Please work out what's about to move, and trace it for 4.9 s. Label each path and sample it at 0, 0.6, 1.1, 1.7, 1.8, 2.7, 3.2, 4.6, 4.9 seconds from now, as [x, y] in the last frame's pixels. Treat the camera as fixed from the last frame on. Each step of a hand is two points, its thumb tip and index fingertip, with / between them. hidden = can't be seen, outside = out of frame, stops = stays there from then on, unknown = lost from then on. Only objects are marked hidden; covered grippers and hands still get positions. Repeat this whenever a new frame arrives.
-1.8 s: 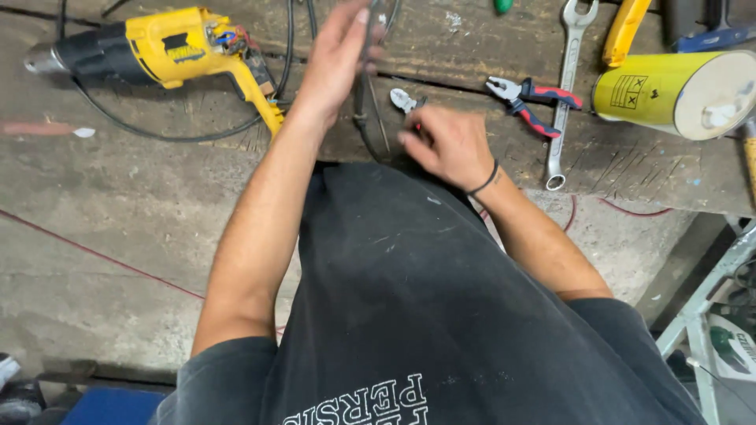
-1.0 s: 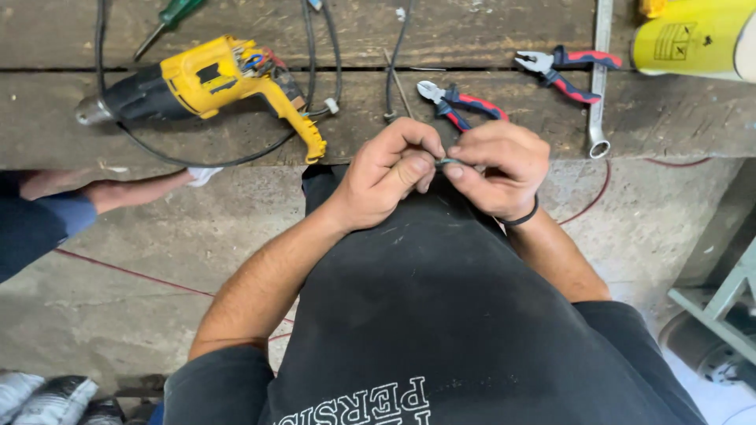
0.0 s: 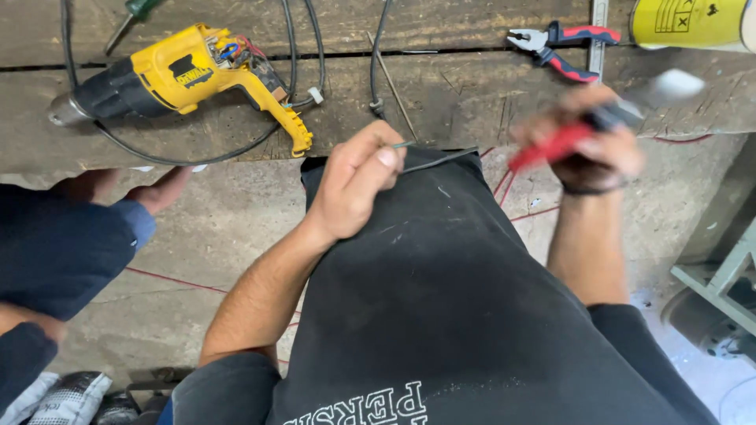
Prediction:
yellow and black heat gun: [177, 73] [177, 73] [177, 73] [177, 73] [177, 73] [179, 67] [196, 73] [177, 71] [169, 77]
red and blue diagonal cutters: [597, 122] [523, 177] [488, 65] [480, 61] stops
short black cable: [431, 162] [431, 180] [427, 162] [432, 107] stops
left hand: [393, 151]/[397, 170] [407, 167]/[419, 172] [392, 143]/[390, 91] [259, 146]/[251, 124] [259, 142]/[253, 127] [277, 103]/[292, 101] [281, 99]/[295, 104] [256, 99]/[281, 89] [243, 97]/[275, 93]
right hand: [569, 147]/[554, 100] [503, 222]/[494, 154] [484, 110]/[495, 58] [383, 125]/[375, 103] [354, 129]/[343, 102] [301, 139]/[304, 130] [310, 144]/[314, 132] [296, 149]/[295, 131] [286, 151]/[292, 141]

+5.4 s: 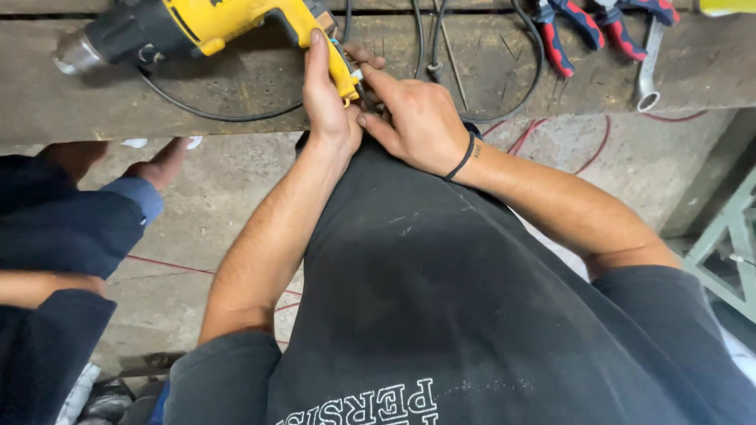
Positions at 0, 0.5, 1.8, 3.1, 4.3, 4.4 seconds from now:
yellow and black heat gun: [224, 18] [248, 45] [143, 52] [143, 95] [201, 113] [202, 119]
left hand: [313, 42]/[334, 24] [325, 57]/[352, 52] [267, 124]/[312, 117] [339, 163]/[334, 118] [182, 160]/[262, 114] [190, 169]/[265, 121]
right hand: [365, 125]/[362, 80] [383, 154]/[371, 88] [412, 127]/[398, 123] [352, 183]/[315, 73] [371, 188]/[341, 152] [447, 96]/[430, 50]

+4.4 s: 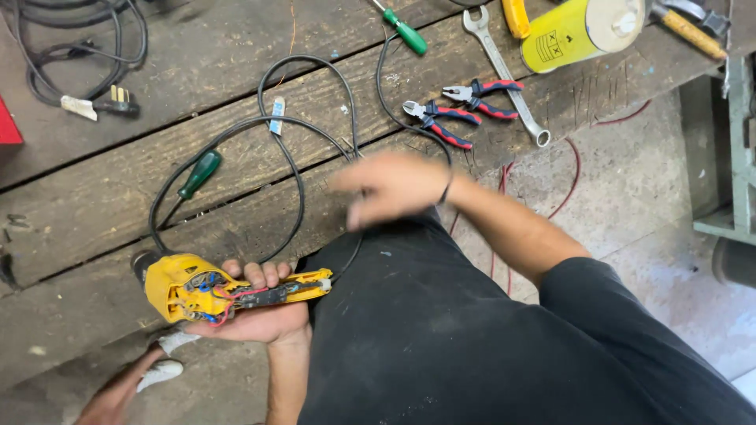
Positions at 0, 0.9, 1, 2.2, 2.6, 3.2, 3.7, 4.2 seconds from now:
yellow and black heat gun: [193, 289] [190, 260] [189, 261] [187, 242] [184, 241] [171, 255] [152, 264] [75, 284]
yellow plastic handle cover: [515, 17] hidden hidden [187, 297] [219, 268] [167, 300] [150, 320] [33, 340]
left hand: [190, 328]/[235, 273] [211, 283]/[242, 231] [211, 282]/[242, 231] [219, 259]/[227, 209] [211, 260]/[220, 209] [221, 250]/[239, 193] [211, 254]/[228, 205] [155, 269]/[166, 218]

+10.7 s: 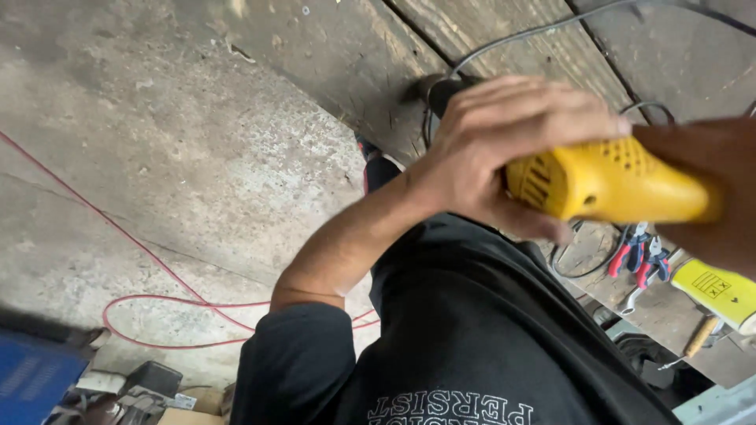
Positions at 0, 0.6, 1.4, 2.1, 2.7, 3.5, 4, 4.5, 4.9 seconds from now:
yellow and black heat gun: [496, 148] [519, 165] [497, 107] [527, 71] [517, 79] [578, 78] [563, 59] [554, 67] [556, 66]
yellow plastic handle cover: [626, 183] [638, 192] [561, 218] [640, 206] [610, 203] [697, 208] [670, 181] [646, 187] [678, 199]
left hand: [570, 245]/[611, 126] [584, 264]/[618, 140] [513, 249]/[586, 181] [543, 204]/[603, 164] [526, 234]/[597, 159] [550, 221]/[608, 152] [542, 209]/[606, 137] [535, 228]/[602, 147] [539, 206]/[602, 154]
right hand: [654, 203]/[610, 135] [615, 258]/[598, 125] [527, 277]/[561, 164] unknown

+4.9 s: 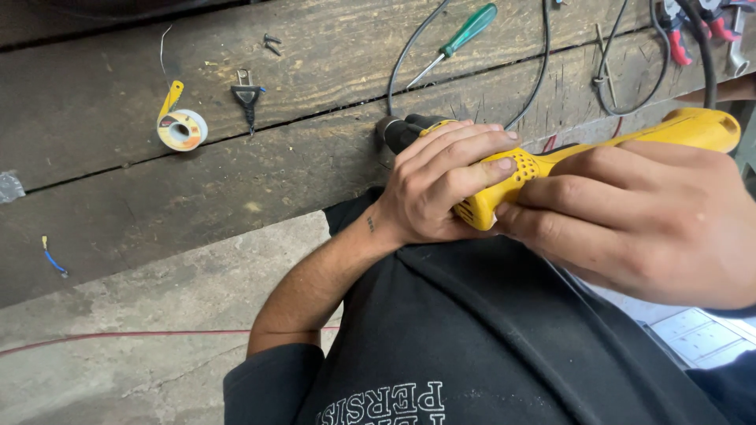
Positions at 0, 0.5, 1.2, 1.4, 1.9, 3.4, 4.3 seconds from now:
yellow and black heat gun: [439, 139] [440, 139] [432, 144] [433, 143] [441, 147] [435, 151] [473, 145]
yellow plastic handle cover: [579, 153] [603, 152] [535, 174] [555, 171] [563, 179] [574, 198] [591, 169]
small dark screw: hidden hidden hidden hidden hidden [484, 224] [598, 221]
left hand: [502, 220]/[509, 165] [509, 230]/[508, 166] [503, 228]/[510, 169] [505, 232]/[514, 177] [509, 244]/[533, 181] [513, 245]/[512, 186] [524, 221]/[520, 156]
right hand: [528, 224]/[503, 215] [533, 199]/[540, 209] [487, 240]/[539, 205] [519, 238]/[502, 222] [514, 241]/[535, 214] [408, 88]/[421, 72] [482, 31]/[481, 31]

